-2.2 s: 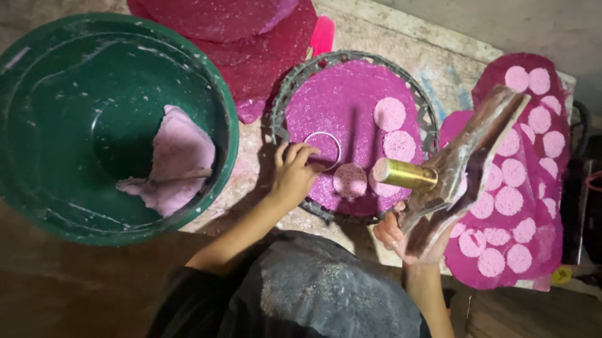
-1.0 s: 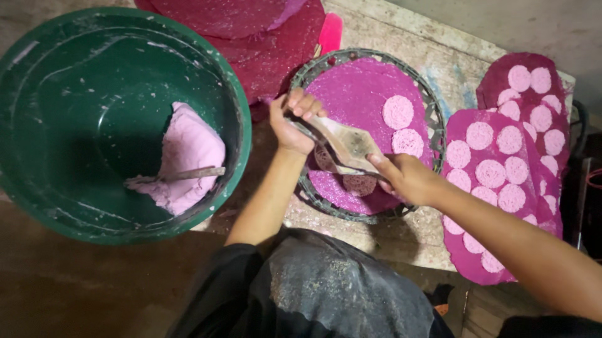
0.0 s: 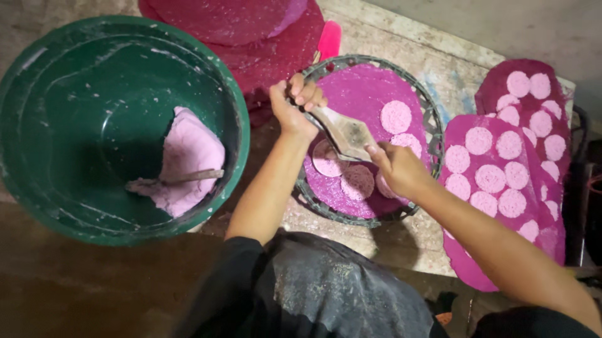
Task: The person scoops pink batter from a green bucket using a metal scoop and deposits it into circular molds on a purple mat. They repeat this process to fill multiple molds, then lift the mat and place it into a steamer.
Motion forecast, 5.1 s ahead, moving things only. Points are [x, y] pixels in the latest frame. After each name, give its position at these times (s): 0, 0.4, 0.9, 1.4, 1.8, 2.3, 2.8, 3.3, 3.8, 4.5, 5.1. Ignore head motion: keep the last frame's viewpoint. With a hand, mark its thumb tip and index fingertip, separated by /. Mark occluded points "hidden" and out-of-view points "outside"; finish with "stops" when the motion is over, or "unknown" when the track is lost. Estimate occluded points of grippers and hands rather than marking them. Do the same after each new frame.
wooden dough press with brass cylinder: [346, 136] [344, 133] [434, 154] [483, 214] [396, 254] [288, 335] [53, 233] [39, 187] outside [91, 165] [84, 157]
white ring mold: [329, 159] [329, 159] [330, 158] [369, 145] [374, 144] stops
narrow metal spatula: [186, 177] [186, 177] [186, 177] [186, 177] [186, 177] [186, 177] [184, 181] [181, 185] [179, 189] [78, 171] [33, 196]
left hand: [285, 83]/[294, 98] [283, 73]/[299, 82] [325, 180]/[332, 129] [359, 165]/[383, 117] [395, 264]/[404, 241] [262, 317]/[264, 298] [66, 264]/[97, 246] [62, 180]/[8, 158] [28, 178]/outside [110, 186]/[87, 146] [99, 177]/[92, 159]
right hand: [371, 147]/[376, 153] [367, 146]/[371, 150] [452, 195]/[412, 179] [485, 252]/[448, 231] [416, 295]/[436, 260] outside/[346, 335] [150, 152]/[99, 135] [198, 151]/[198, 143] [210, 198]/[198, 185] [127, 172]/[119, 160] [115, 186]/[94, 173]

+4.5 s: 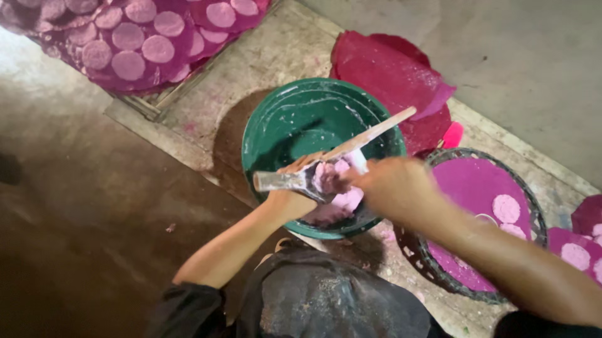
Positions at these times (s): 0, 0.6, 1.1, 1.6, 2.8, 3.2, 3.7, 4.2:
wooden dough press with brass cylinder: [322, 177] [318, 170] [313, 169] [304, 164] [291, 127] [367, 177] [536, 322] outside
narrow metal spatula: [346, 178] [336, 184] [327, 180] [342, 175] [320, 174] [354, 204] stops
left hand: [327, 194]/[325, 164] [321, 186]/[320, 173] [318, 184]/[317, 159] [305, 178]/[304, 136] [293, 135]/[270, 96] [355, 205]/[362, 193] [508, 319]/[504, 297] outside/[543, 335]
right hand: [368, 188]/[358, 180] [377, 194]/[367, 183] [358, 199]/[358, 191] [395, 195]/[380, 181] [340, 196]/[335, 176] [430, 209]/[427, 165] outside outside

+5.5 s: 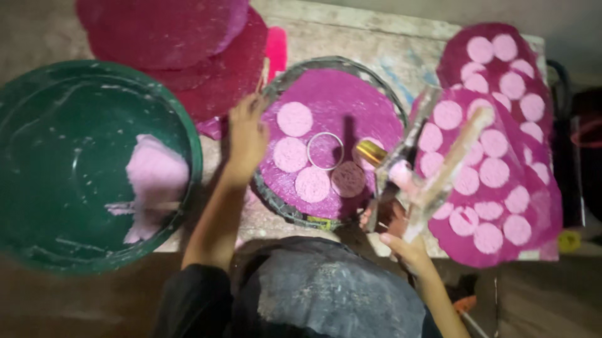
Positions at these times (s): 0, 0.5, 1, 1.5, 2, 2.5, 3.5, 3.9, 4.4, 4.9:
wooden dough press with brass cylinder: [414, 180] [418, 172] [411, 174] [363, 163] [342, 128] [350, 129] [348, 127] [372, 127] [444, 152] [453, 161]
white ring mold: [325, 151] [325, 151] [327, 149] [325, 148] [325, 148] [325, 148] [325, 148] [325, 148] [330, 142] [350, 124]
left hand: [263, 127]/[267, 103] [307, 159]/[312, 157] [311, 163]/[321, 157] [302, 109]/[323, 88] [267, 71]/[281, 74] [281, 75]/[299, 80] [284, 60]/[300, 68] [323, 112]/[329, 97] [330, 163]/[328, 109] [354, 135]/[352, 91]
right hand: [381, 238]/[375, 206] [390, 230]/[385, 196] [389, 228]/[383, 197] [407, 181]/[387, 200] [377, 139]/[371, 171] [378, 140]/[381, 161] [375, 141]/[376, 167] [399, 153]/[376, 156] [468, 190]/[429, 157] [469, 201]/[427, 187]

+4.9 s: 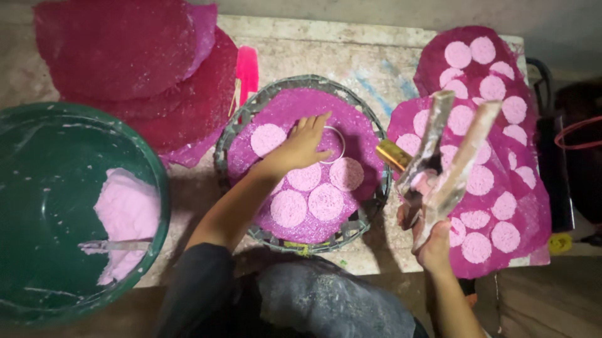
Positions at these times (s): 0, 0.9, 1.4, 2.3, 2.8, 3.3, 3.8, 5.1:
wooden dough press with brass cylinder: [431, 180] [337, 135] [328, 122] [330, 117] [409, 136] [409, 181] outside outside
white ring mold: [326, 145] [323, 145] [323, 145] [323, 145] [324, 145] [291, 111] stops
left hand: [332, 155]/[327, 111] [270, 81]/[285, 97] [263, 63]/[278, 82] [269, 61]/[288, 70] [325, 168]/[323, 114] [331, 179]/[334, 117] outside/[285, 336] outside
right hand: [447, 224]/[407, 206] [362, 140]/[376, 167] [351, 133]/[360, 149] [356, 129]/[361, 142] [427, 173]/[393, 174] [406, 219]/[400, 219] outside/[313, 305] [110, 206]/[118, 199]

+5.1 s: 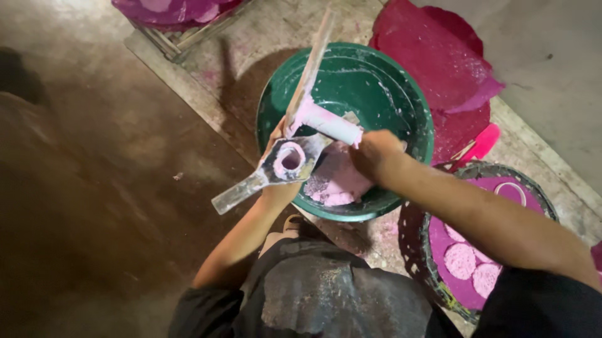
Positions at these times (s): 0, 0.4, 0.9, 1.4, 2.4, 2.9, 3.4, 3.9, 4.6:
wooden dough press with brass cylinder: [296, 150] [293, 148] [307, 142] [344, 174] [349, 162] [319, 109] [306, 90] [476, 257] [535, 325]
narrow metal spatula: hidden hidden [387, 179] [372, 198] [370, 185] [347, 166] [352, 168] [350, 202] [350, 202]
left hand: [317, 150]/[296, 124] [311, 147]/[284, 118] [321, 154]/[307, 109] [352, 184]/[352, 158] [352, 172]/[361, 129] [336, 127]/[328, 88] [317, 98]/[305, 69] [428, 267]/[446, 254] [490, 321]/[514, 312]
right hand: [352, 153]/[356, 152] [360, 170]/[363, 169] [411, 192]/[396, 181] [406, 216]/[390, 195] [396, 199]/[393, 187] [369, 187]/[363, 164] [371, 192]/[366, 170] outside/[565, 201] outside

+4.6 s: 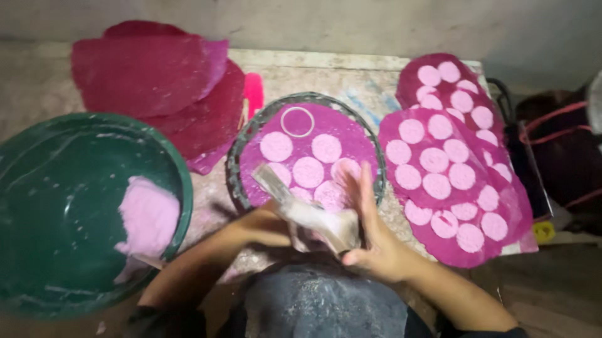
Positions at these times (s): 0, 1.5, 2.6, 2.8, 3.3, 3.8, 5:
wooden dough press with brass cylinder: [320, 223] [368, 188] [285, 170] [269, 169] [283, 165] [271, 172] [362, 155]
white ring mold: [297, 122] [297, 122] [297, 122] [297, 122] [297, 122] [297, 122] [279, 188]
round woven tray lined with a purple mat: [307, 164] [301, 179] stops
left hand: [311, 242]/[325, 216] [258, 222]/[233, 184] [198, 147]/[210, 140] [179, 150]/[195, 146] [201, 141]/[217, 140] [188, 136]/[208, 139] [274, 213]/[262, 162]
right hand: [348, 254]/[341, 190] [352, 243]/[350, 220] [321, 168]/[329, 200] [302, 172]/[318, 191] [307, 168]/[324, 182] [301, 178]/[308, 193] [381, 185]/[357, 167]

